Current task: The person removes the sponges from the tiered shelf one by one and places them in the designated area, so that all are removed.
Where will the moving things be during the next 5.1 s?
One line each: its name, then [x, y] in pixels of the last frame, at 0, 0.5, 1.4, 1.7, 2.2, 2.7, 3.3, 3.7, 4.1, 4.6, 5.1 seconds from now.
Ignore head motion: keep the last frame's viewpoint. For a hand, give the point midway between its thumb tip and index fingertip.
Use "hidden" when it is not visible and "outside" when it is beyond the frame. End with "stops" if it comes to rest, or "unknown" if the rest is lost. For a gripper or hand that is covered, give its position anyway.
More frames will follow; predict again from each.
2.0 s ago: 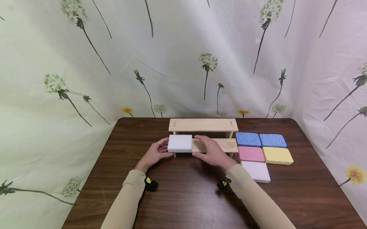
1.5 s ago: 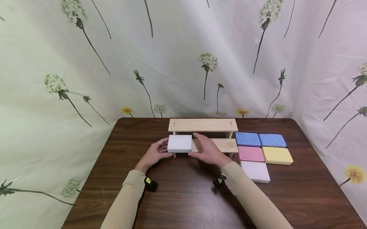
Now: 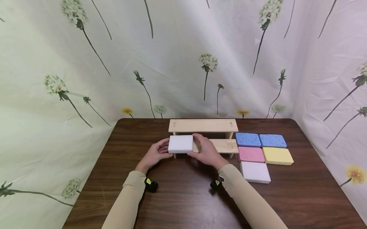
white sponge: [181, 144] [182, 144] [189, 147] [192, 148] [197, 149] [202, 151] [209, 153] [214, 154] [220, 156] [225, 158] [234, 158]
right hand: [183, 143] [185, 144] [191, 146] [194, 147] [199, 149] [204, 150] [211, 154] [216, 154] [221, 156] [227, 158] [235, 158]

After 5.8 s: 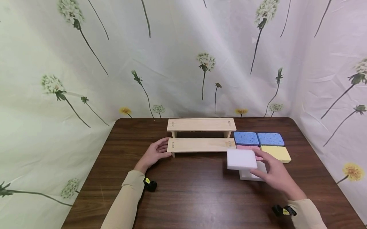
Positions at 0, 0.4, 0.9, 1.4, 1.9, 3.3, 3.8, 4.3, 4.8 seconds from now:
white sponge: [241, 159] [247, 160] [255, 162] [264, 164] [272, 165] [288, 173] [287, 176] stops
right hand: [243, 160] [248, 160] [256, 162] [266, 165] [273, 167] [290, 173] [290, 177] stops

